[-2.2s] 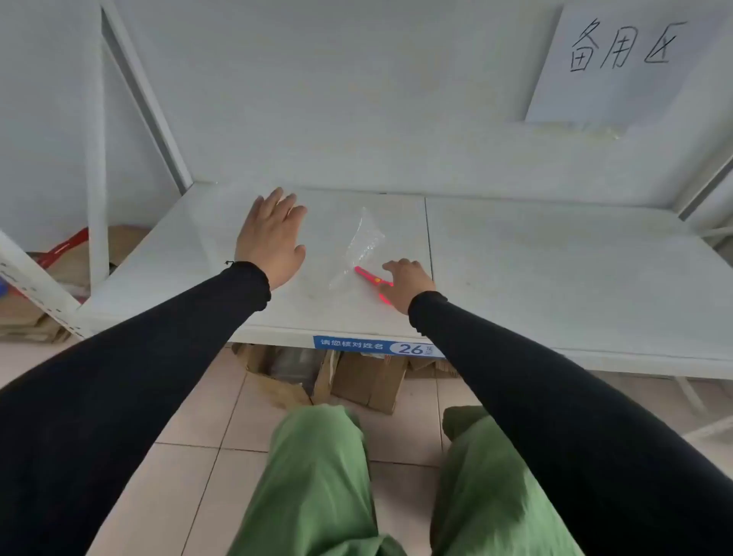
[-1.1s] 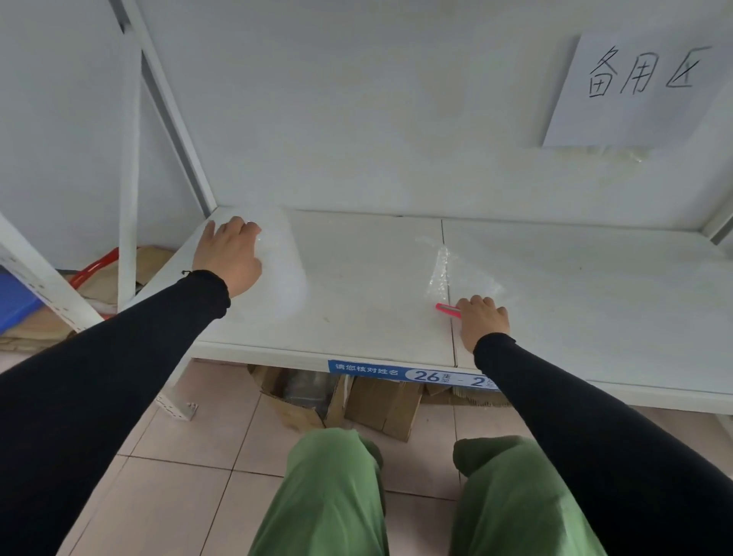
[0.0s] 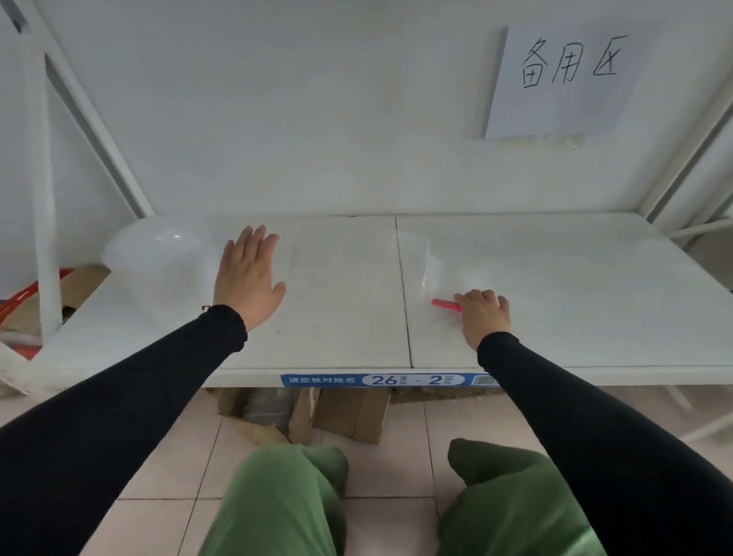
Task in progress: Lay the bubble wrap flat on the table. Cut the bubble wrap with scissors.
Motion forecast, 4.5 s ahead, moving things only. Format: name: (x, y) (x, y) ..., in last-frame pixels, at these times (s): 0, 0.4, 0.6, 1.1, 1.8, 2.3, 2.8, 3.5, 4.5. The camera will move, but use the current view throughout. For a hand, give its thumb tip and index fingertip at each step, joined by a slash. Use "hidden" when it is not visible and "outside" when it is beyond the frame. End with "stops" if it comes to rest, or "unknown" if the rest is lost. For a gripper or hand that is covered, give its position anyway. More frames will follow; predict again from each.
pink scissors: (455, 306) (467, 308) (467, 308) (471, 310) (492, 277) (485, 293) (478, 272) (517, 227) (422, 281)
bubble wrap roll: (189, 269) (235, 270) (235, 270) (235, 270) (235, 270) (295, 276) (288, 275) (310, 262) (296, 261)
left hand: (277, 281)/(270, 237) (395, 298)/(402, 276) (435, 298)/(445, 281) (456, 303)/(452, 296) (448, 286)/(447, 276) (412, 306)/(408, 292) (404, 312)/(395, 292) (436, 271)/(444, 263) (393, 244)/(404, 235)
right hand: (476, 315)/(459, 294) (488, 304)/(479, 290) (487, 303)/(480, 290) (487, 309)/(486, 304) (492, 289)/(501, 287) (493, 306)/(504, 294) (484, 284)/(494, 273) (517, 247)/(530, 237) (427, 286)/(418, 313)

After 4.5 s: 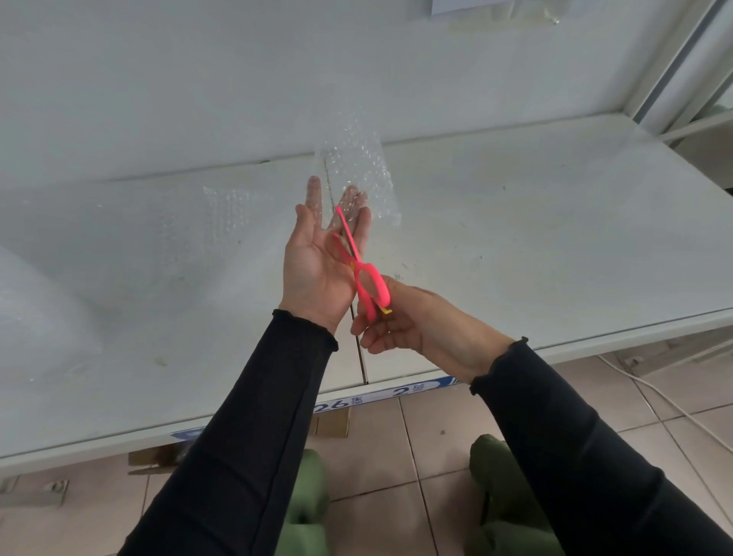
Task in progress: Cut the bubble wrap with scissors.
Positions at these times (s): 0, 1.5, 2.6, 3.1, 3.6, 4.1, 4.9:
pink scissors: (359, 267) (374, 241) (381, 230) (387, 216) (407, 191) (431, 177) (440, 175)
left hand: (310, 204)/(327, 186) (324, 201)/(344, 177) (327, 208)/(344, 182) (347, 216)/(359, 186) (375, 231)/(379, 199) (388, 250)/(391, 216) (378, 250)/(390, 226)
right hand: (367, 277)/(361, 317) (376, 250)/(370, 289) (385, 256)/(372, 272) (386, 236)/(371, 266) (402, 203)/(391, 241) (425, 188)/(418, 222) (435, 182)/(430, 211)

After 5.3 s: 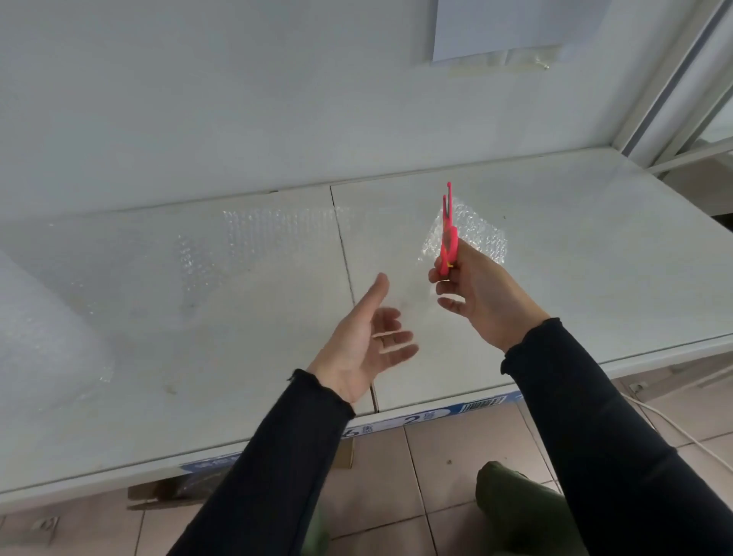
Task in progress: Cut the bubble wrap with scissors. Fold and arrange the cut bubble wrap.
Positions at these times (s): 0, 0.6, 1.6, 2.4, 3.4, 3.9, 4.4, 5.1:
pink scissors: (449, 230) (338, 319) (354, 348) stops
small cut piece of bubble wrap: (464, 246) (464, 246) (463, 265) (425, 280) (386, 286) (420, 280) (450, 267) (409, 259)
left hand: (387, 274)/(405, 314) (320, 307)/(306, 305) (435, 289)/(430, 274) (363, 250)/(364, 223) (334, 263)/(339, 242) (400, 292)/(409, 292) (409, 277)/(422, 284) (368, 243)/(353, 271)
right hand: (440, 232)/(441, 268) (354, 328)/(370, 320) (463, 264)/(472, 276) (467, 246)/(454, 209) (436, 283)/(425, 287) (485, 210)/(424, 266) (465, 236)/(442, 225) (458, 226)/(415, 228)

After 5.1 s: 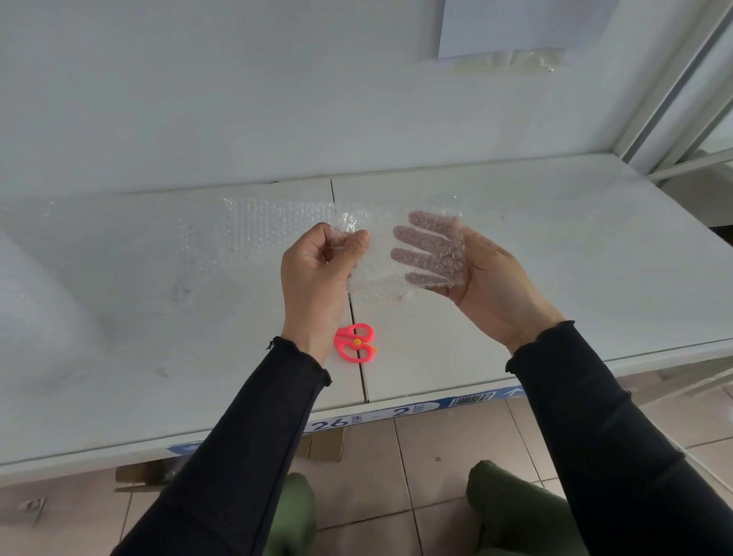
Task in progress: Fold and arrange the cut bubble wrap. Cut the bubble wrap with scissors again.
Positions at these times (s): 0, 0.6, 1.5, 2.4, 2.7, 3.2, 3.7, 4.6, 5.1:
pink scissors: (350, 342) (350, 342) (350, 342) (350, 342) (350, 342) (350, 342) (350, 342) (336, 342) (383, 264)
small cut piece of bubble wrap: (403, 246) (392, 252) (394, 217) (506, 255) (525, 277) (524, 279) (536, 283) stops
left hand: (365, 233)/(349, 261) (351, 233)/(320, 223) (378, 255)/(376, 261) (483, 273)/(480, 242) (510, 292)/(502, 262) (508, 296)/(488, 267) (437, 297)/(435, 259) (325, 337)/(314, 330) (326, 276)/(320, 264)
right hand: (454, 220)/(412, 221) (436, 238)/(431, 230) (391, 255)/(389, 262) (554, 267)/(547, 245) (568, 287)/(562, 266) (571, 294)/(560, 282) (472, 289)/(464, 266) (348, 341)/(363, 335) (389, 281)/(402, 270)

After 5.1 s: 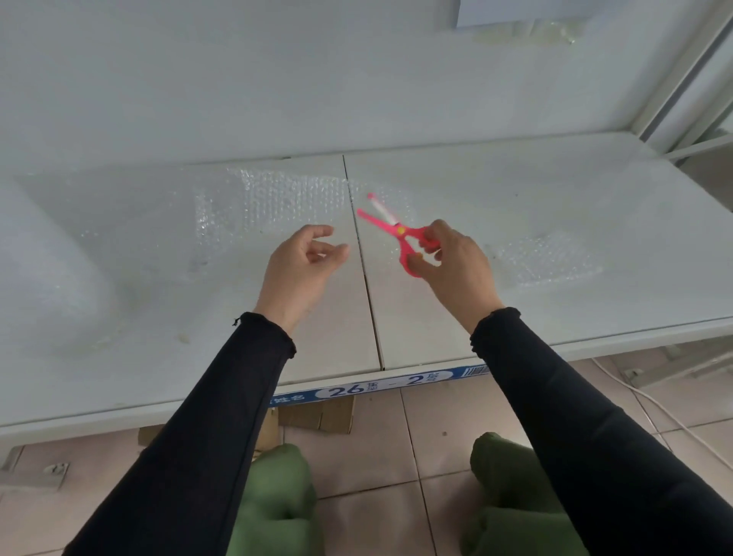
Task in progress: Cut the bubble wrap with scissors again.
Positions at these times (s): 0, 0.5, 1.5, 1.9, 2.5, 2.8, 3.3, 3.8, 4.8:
pink scissors: (402, 233) (410, 232) (499, 147) (391, 251) (385, 232) (377, 228) (367, 229) stops
left hand: (344, 247)/(337, 235) (325, 266)/(323, 258) (327, 193)/(343, 180) (314, 181)/(333, 166) (335, 187)/(355, 168) (333, 187)/(354, 169) (329, 185)/(347, 168) (332, 182)/(348, 164) (332, 174)/(347, 152)
right hand: (405, 252)/(418, 243) (423, 253)/(430, 234) (466, 177)/(480, 189) (389, 274)/(378, 303) (386, 244)/(377, 285) (377, 239)/(371, 281) (366, 238)/(368, 278) stops

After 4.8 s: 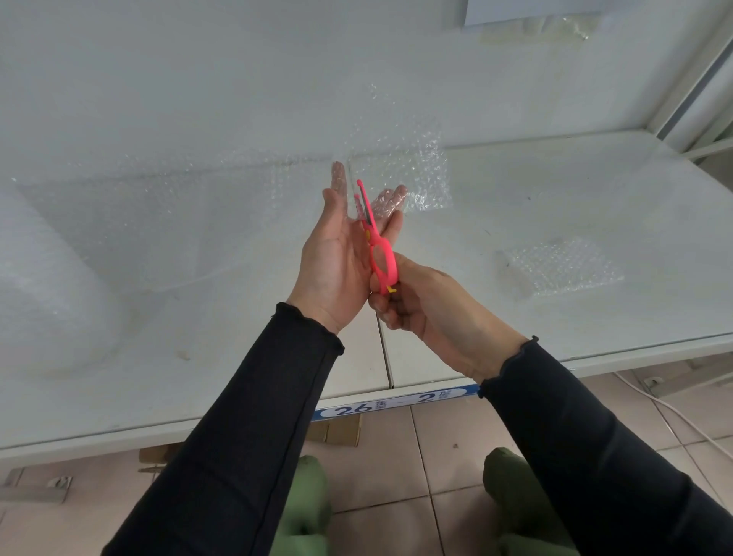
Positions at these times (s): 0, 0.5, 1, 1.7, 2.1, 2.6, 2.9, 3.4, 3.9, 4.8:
pink scissors: (377, 238) (376, 238) (376, 238) (387, 230) (399, 217) (413, 200) (417, 194) (423, 188) (434, 177) (438, 194)
bubble wrap roll: (166, 238) (167, 239) (167, 240) (164, 237) (167, 237) (165, 237) (159, 239) (154, 238) (151, 238) (137, 250)
left hand: (337, 182)/(352, 158) (333, 182)/(346, 157) (334, 183)/(350, 160) (359, 191)/(391, 170) (384, 196)/(409, 200) (385, 232)/(387, 197) (387, 243)/(390, 209) (405, 249)/(400, 214) (396, 263)/(401, 226) (385, 258)/(394, 282)
right hand: (376, 252)/(375, 288) (375, 249)/(374, 287) (376, 250)/(375, 286) (386, 257)/(381, 278) (397, 239)/(381, 260) (407, 210)/(399, 244) (412, 200)/(403, 237) (418, 199)/(409, 222) (433, 177)/(427, 212) (431, 195)/(435, 235)

